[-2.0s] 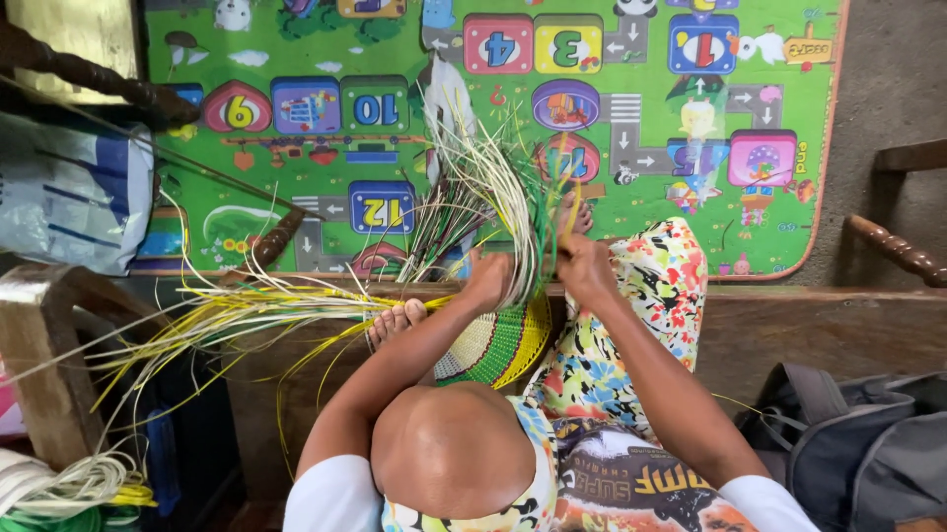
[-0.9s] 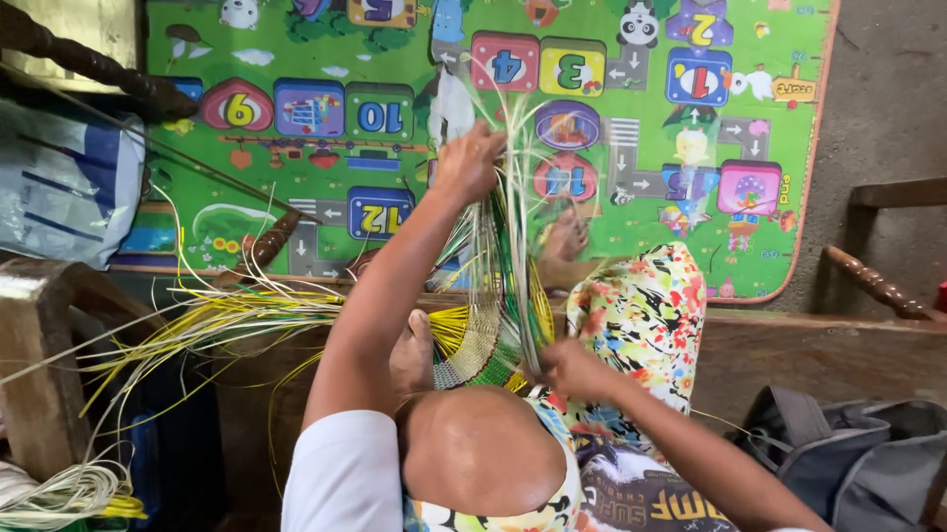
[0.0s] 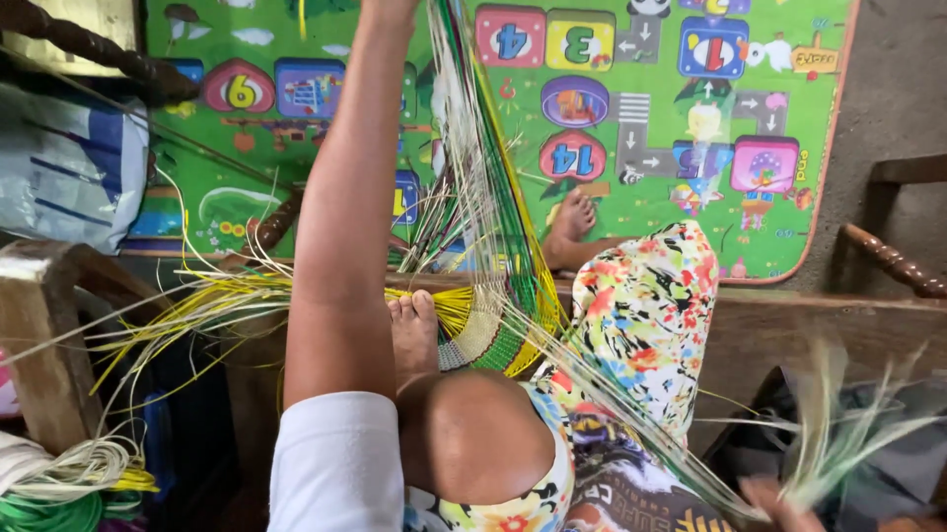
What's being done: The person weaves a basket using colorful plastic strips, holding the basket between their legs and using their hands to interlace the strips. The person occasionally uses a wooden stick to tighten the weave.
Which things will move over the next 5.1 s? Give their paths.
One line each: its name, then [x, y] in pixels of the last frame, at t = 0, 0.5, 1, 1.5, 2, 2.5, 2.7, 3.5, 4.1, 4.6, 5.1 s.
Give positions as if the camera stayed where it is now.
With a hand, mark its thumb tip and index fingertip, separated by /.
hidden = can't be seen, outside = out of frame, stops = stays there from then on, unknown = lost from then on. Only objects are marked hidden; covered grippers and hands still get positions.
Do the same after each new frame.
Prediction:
green, yellow and white woven basket with loose strip ends: [500, 331] [500, 337] [485, 340] [485, 344] [482, 337] [486, 340] [485, 341] [487, 341] [482, 339] stops
long yellow plastic strip: hidden hidden hidden hidden hidden [529, 270] [531, 267] [580, 194] [529, 279] [529, 265] hidden
left hand: [496, 80]/[515, 45] [541, 319]/[563, 281] [489, 272]/[465, 252] [506, 283]/[492, 277] [449, 104]/[413, 88] [521, 277]/[502, 280] [517, 287]/[504, 278] [532, 270]/[539, 272] [515, 249]/[517, 250] [517, 243]/[517, 246] [546, 269]/[518, 262]

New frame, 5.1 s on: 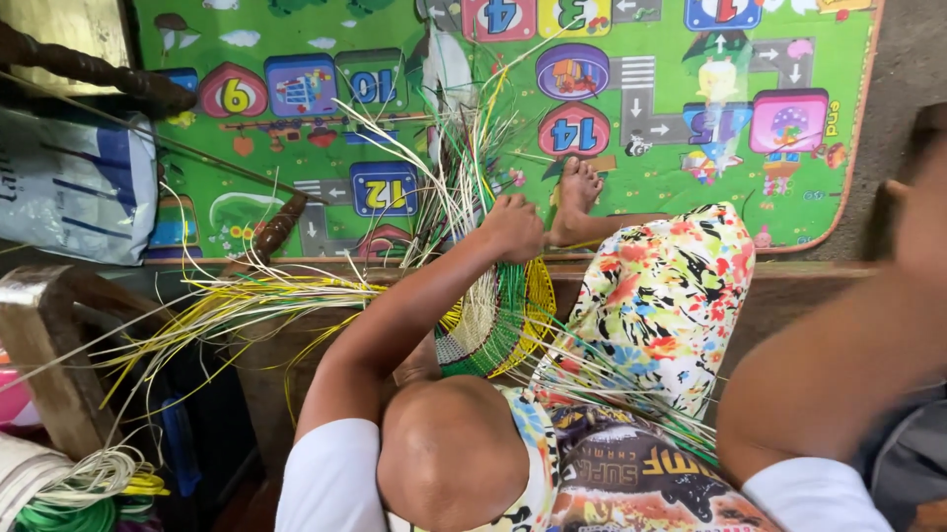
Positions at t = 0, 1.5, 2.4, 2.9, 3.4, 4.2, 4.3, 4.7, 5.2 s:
green, yellow and white woven basket with loose strip ends: [493, 322] [497, 323] [498, 326] [500, 320] [491, 309] [489, 313] [491, 313] [490, 308] [483, 305]
long yellow plastic strip: hidden hidden [604, 233] [605, 186] [475, 269] [520, 242] [527, 244] [497, 234] [461, 254]
left hand: [557, 245]/[529, 240] [528, 251]/[536, 244] [532, 239]/[526, 243] [561, 206]/[557, 190] [402, 293]/[405, 293] [506, 257]/[504, 261] [513, 261]/[507, 264] [452, 241]/[450, 231] [389, 306]/[386, 285]
right hand: [935, 133]/[945, 88] [638, 177]/[613, 168] [689, 169]/[667, 160] [730, 89]/[709, 107] [532, 230]/[535, 222] [540, 258]/[540, 231] [541, 255]/[547, 224] [548, 250]/[540, 222] [539, 249]/[531, 222]

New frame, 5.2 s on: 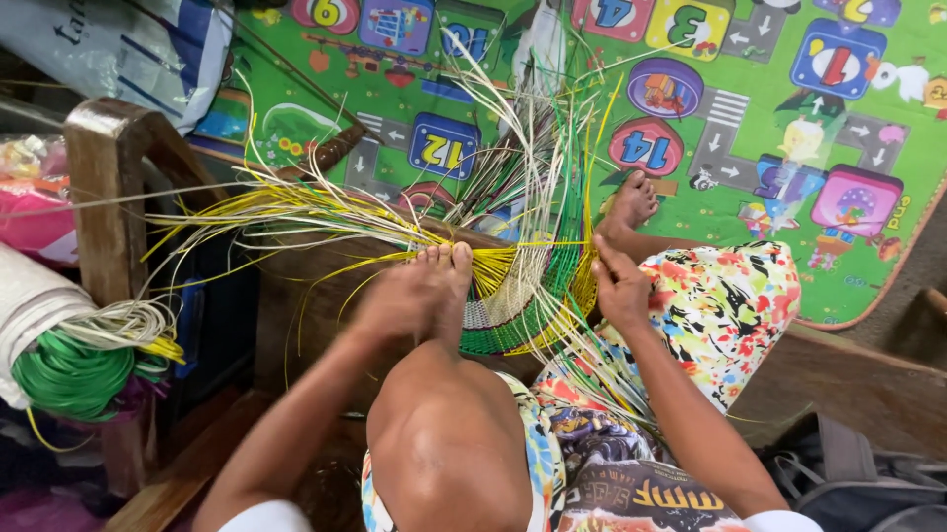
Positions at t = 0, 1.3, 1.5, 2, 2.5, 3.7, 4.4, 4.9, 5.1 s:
green, yellow and white woven basket with loose strip ends: [521, 301] [527, 308] [532, 306] [530, 303] [527, 300] [536, 315] stops
long yellow plastic strip: [518, 245] [542, 245] [549, 248] [555, 243] [472, 250] hidden hidden hidden hidden
left hand: [433, 275]/[435, 254] [508, 255]/[519, 259] [504, 251]/[515, 253] [510, 249]/[512, 255] [335, 267]/[335, 264] [530, 265]/[531, 262] [538, 263]/[530, 259] [535, 270]/[531, 260] [529, 264]/[528, 261]
right hand: [593, 264]/[595, 236] [532, 161]/[540, 165] [616, 139]/[618, 128] [609, 262]/[612, 238] [602, 260]/[606, 236] [678, 196]/[686, 195] [540, 223]/[553, 214] [557, 239]/[575, 219] [552, 248]/[576, 228]

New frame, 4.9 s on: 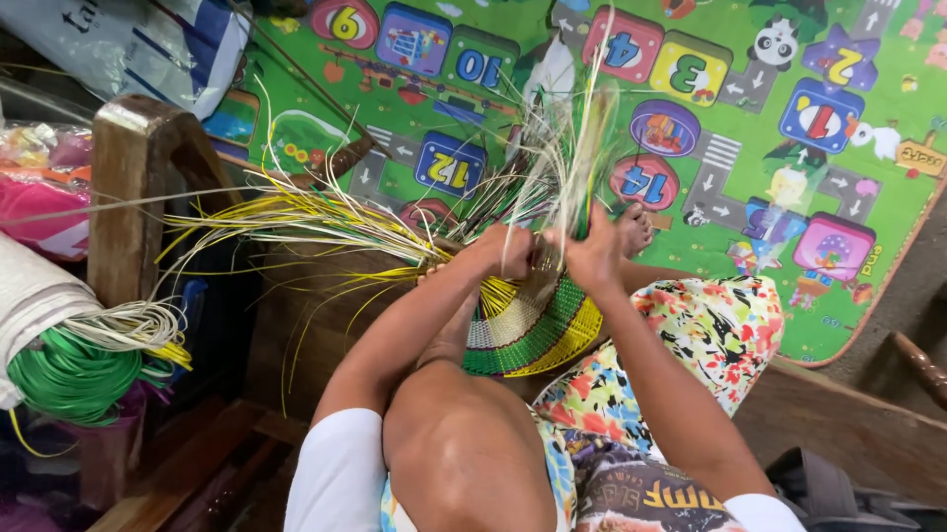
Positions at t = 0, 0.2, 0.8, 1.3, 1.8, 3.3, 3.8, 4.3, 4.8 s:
left hand: [528, 277]/[524, 268] [523, 271]/[522, 268] [536, 271]/[524, 272] [538, 272]/[520, 272] [542, 277]/[529, 268] [547, 276]/[528, 265] [541, 275]/[536, 262] [536, 287]/[533, 266] [536, 276]/[538, 260]
right hand: [552, 248]/[571, 230] [547, 256]/[571, 238] [550, 248]/[599, 232] [556, 230]/[573, 232] [556, 242]/[579, 233] [553, 266]/[584, 262] [559, 285]/[571, 277] [548, 251]/[620, 226] [565, 238]/[597, 223]

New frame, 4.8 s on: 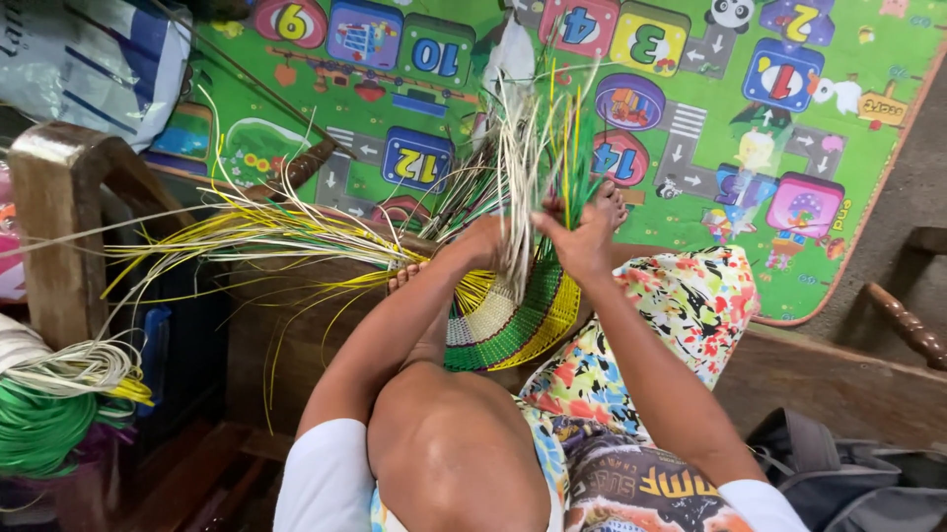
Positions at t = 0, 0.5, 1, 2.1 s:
left hand: [513, 264]/[513, 248] [514, 273]/[512, 252] [531, 279]/[519, 262] [522, 269]/[513, 259]
right hand: [533, 225]/[564, 206] [534, 218]/[547, 207] [543, 224]/[585, 197] [539, 227]/[552, 218]

